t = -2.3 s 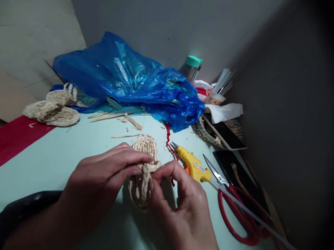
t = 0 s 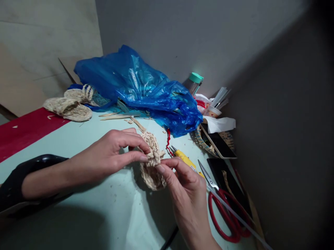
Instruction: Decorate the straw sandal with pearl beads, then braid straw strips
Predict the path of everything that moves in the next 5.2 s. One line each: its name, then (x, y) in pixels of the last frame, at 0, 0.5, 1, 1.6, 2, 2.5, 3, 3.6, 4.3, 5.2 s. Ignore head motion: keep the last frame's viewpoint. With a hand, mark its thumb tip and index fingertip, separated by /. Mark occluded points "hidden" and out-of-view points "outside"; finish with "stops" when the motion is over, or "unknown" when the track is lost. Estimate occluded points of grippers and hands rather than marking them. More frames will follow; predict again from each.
woven straw sandal with braided strap: (151, 161) (147, 176) (148, 186) (137, 179) (142, 171) (142, 169) (141, 160) (92, 104) (162, 153) (170, 153)
left hand: (150, 153)/(151, 159) (151, 159)/(152, 168) (154, 168)/(149, 175) (151, 155)/(154, 155) (153, 167)/(155, 162) (147, 168)/(147, 167) (136, 149)/(136, 151) (101, 92)/(107, 98) (151, 123)/(148, 124) (166, 160)/(169, 154)
right hand: (160, 163)/(155, 171) (158, 166)/(158, 156) (157, 168)/(156, 180) (156, 167)/(156, 178) (161, 157)/(159, 171) (157, 163)/(151, 170) (158, 167)/(155, 153) (165, 160)/(160, 151) (159, 167)/(166, 157) (152, 170)/(161, 157)

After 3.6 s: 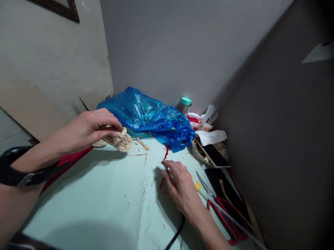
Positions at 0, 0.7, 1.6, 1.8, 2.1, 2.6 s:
woven straw sandal with braided strap: (116, 139) (161, 166) (166, 165) (162, 164) (162, 165) (166, 165)
left hand: (121, 132)/(123, 133) (151, 145)/(149, 145) (162, 170)/(164, 165) (161, 163)/(160, 160) (158, 161)/(156, 157) (162, 168)/(162, 168)
right hand: (165, 172)/(160, 165) (159, 177)/(164, 169) (154, 179)/(160, 169) (156, 179)/(158, 169) (178, 168)/(178, 163) (166, 171)/(166, 168)

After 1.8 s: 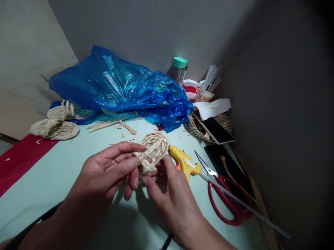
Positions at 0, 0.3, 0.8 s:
left hand: (145, 156)/(144, 150) (141, 154)/(140, 147) (149, 161)/(150, 160)
right hand: (143, 176)/(145, 161) (172, 158)/(171, 151) (155, 164)/(154, 161)

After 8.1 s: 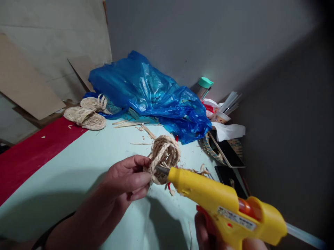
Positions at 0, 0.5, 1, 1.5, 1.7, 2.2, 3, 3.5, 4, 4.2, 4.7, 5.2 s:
woven straw sandal with braided strap: (164, 158) (158, 156) (158, 146) (154, 143) (167, 151) (175, 162) (172, 165) (165, 155) (176, 181) (182, 193) (176, 193) (175, 188)
yellow hot glue gun: hidden hidden hidden (187, 173) (187, 173) (197, 176) stops
left hand: (152, 174)/(153, 166) (152, 167)/(152, 166) (154, 162)/(144, 151) (153, 157)/(140, 134) (167, 172)/(146, 144) (173, 186)/(152, 161) (168, 179)/(153, 157) (166, 165)/(151, 146) unknown

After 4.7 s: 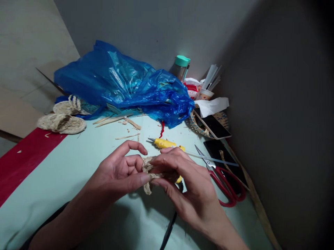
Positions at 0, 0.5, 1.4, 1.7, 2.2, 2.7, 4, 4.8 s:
woven straw sandal with braided strap: (152, 171) (153, 168) (149, 158) (149, 156) (140, 157) (138, 157) (140, 167) (114, 169)
left hand: (153, 171)/(146, 153) (149, 166)/(141, 154) (138, 152)/(143, 147) (145, 163)/(146, 157) (142, 174)/(144, 165) (135, 173)/(142, 165) (141, 166)/(144, 154) (116, 166)/(122, 155)
right hand: (156, 183)/(150, 168) (183, 191)/(176, 155) (176, 153)/(178, 177) (180, 150)/(175, 169) (182, 151)/(172, 145) (180, 155)/(172, 156) (152, 174)/(149, 163) (118, 169)/(126, 159)

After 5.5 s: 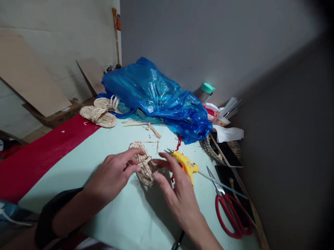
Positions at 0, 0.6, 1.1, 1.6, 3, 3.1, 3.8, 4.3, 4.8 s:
woven straw sandal with braided strap: (143, 164) (142, 165) (143, 166) (156, 130) (188, 156) (188, 156) (198, 162) stops
left hand: (140, 162)/(146, 155) (117, 149)/(119, 153) (138, 155)/(140, 154) (157, 137)/(154, 130) (186, 171)/(178, 151) (188, 176)/(179, 152) (192, 181)/(187, 164) (192, 179)/(183, 169) (192, 178)/(189, 179)
right hand: (155, 172)/(158, 156) (195, 163)/(195, 156) (200, 168)/(192, 163) (205, 165)/(192, 166) (205, 174)/(205, 183) (205, 173)/(205, 167) (200, 168)/(195, 166) (202, 170)/(198, 166) (207, 168)/(197, 159)

